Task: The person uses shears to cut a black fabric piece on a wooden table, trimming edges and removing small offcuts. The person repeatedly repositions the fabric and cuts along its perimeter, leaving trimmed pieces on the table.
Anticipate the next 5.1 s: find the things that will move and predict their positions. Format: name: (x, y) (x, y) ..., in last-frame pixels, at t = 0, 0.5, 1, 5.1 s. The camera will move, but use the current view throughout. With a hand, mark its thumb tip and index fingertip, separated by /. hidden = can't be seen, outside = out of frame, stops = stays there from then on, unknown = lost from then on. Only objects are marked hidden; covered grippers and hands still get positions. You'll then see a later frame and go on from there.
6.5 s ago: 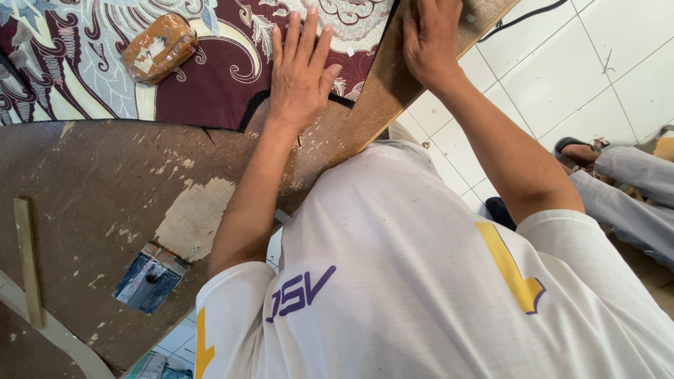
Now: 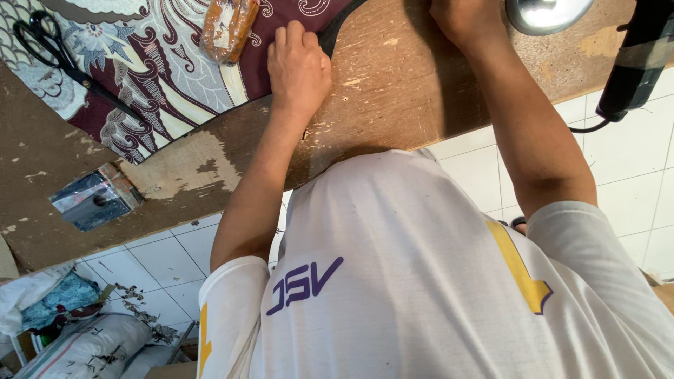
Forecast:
maroon patterned batik fabric: (163, 68) (163, 68) (163, 68) (137, 95)
large black fabric piece: (332, 32) (332, 32) (332, 32) (327, 57)
left hand: (317, 54)/(312, 49) (296, 67)/(301, 42) (296, 84)/(298, 63) (311, 43)/(303, 49)

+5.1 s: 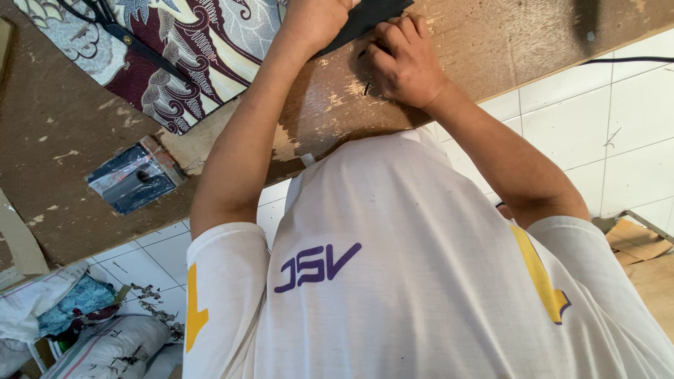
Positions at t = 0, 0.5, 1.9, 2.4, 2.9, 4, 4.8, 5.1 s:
black tailor's shears: (126, 40) (126, 40) hidden (83, 20) (291, 77) (430, 113) (420, 84) (424, 91)
maroon patterned batik fabric: (179, 58) (181, 52) outside stops
large black fabric piece: (366, 17) (379, 12) (353, 31) (353, 31) (353, 31) (377, 19) stops
right hand: (383, 61)/(372, 45) (426, 31)/(423, 18) (432, 28)/(423, 11) (469, 42)/(469, 35) (451, 36)/(435, 22) (411, 148)/(422, 154) (394, 124)/(399, 130) (401, 129)/(404, 141)

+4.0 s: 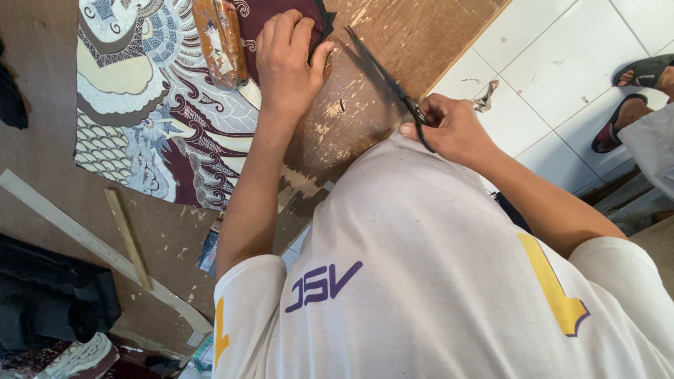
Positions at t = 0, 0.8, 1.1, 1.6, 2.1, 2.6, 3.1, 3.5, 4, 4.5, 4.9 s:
black tailor's shears: (398, 93) (369, 75) (376, 80) (384, 93) (381, 60) (382, 43) (311, 65) (312, 79) (72, 331) (131, 302) (168, 166)
large black fabric piece: (324, 21) (325, 22) (325, 18) (321, 20) outside outside outside outside outside outside (259, 142)
left hand: (328, 44)/(310, 22) (318, 30)/(312, 25) (324, 34)/(311, 22) (317, 29)/(310, 20) (321, 22)/outside (400, 24)/outside (325, 81)/(333, 75) (293, 105)/(293, 101) (284, 120)/(283, 117) (281, 118)/(285, 112) (258, 140)/(262, 129)
right hand: (404, 130)/(423, 126) (373, 119)/(386, 119) (381, 121)/(396, 126) (385, 129)/(398, 131) (398, 86)/(401, 98) (420, 68)/(420, 77) (373, 76)/(381, 51) (358, 67)/(354, 42) (159, 294)/(161, 264) (161, 264)/(155, 245) (172, 141)/(178, 110)

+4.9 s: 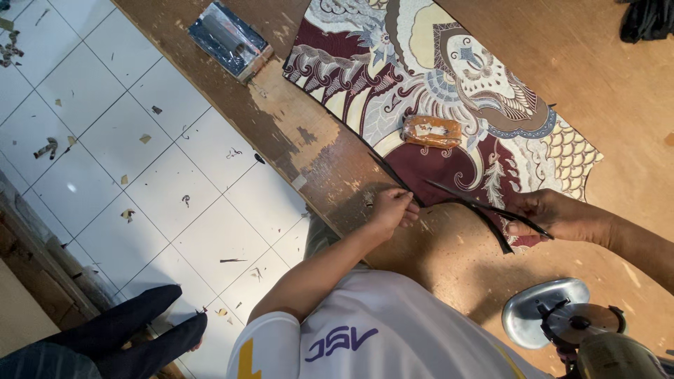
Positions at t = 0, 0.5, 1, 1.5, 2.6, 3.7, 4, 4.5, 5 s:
black tailor's shears: (490, 207) (492, 224) (457, 211) (429, 205) (409, 197) (412, 188) (409, 184) (406, 179) (410, 189)
large black fabric piece: (405, 187) (396, 181) (379, 159) (377, 156) (376, 156) (389, 153) (387, 150) (386, 150) (403, 163)
left hand: (412, 194)/(415, 197) (405, 188)/(408, 191) (390, 175)/(394, 177) (385, 170)/(390, 176) (387, 174)/(390, 179) (398, 178)/(403, 183) (399, 177)/(403, 182) (399, 179)/(403, 185) (390, 211)/(387, 214)
right hand: (504, 229)/(503, 224) (505, 242)/(505, 240) (474, 231)/(476, 234) (444, 226)/(448, 232) (421, 224)/(426, 226) (420, 209)/(426, 215) (417, 203)/(425, 210) (413, 190)/(418, 200) (415, 211)/(428, 214)

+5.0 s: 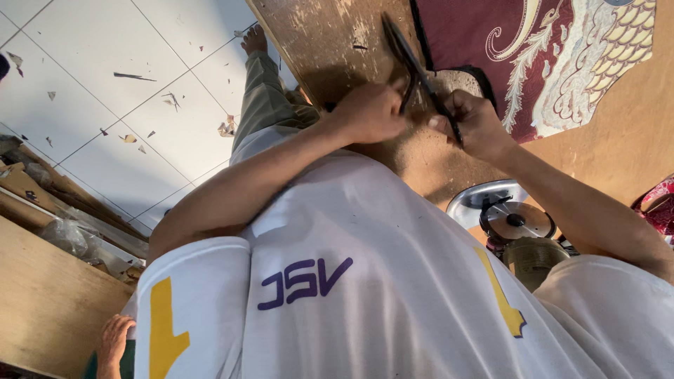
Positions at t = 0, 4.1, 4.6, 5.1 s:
black tailor's shears: (428, 86) (464, 146) (484, 139) (481, 136)
maroon patterned batik fabric: (535, 61) hidden outside (627, 115)
large black fabric piece: (423, 42) hidden (486, 63) (494, 69)
long black offcut strip: (404, 79) (454, 133) stops
right hand: (431, 121)/(445, 121) (463, 170)/(457, 165) (488, 165)/(485, 170) (486, 162)/(481, 159)

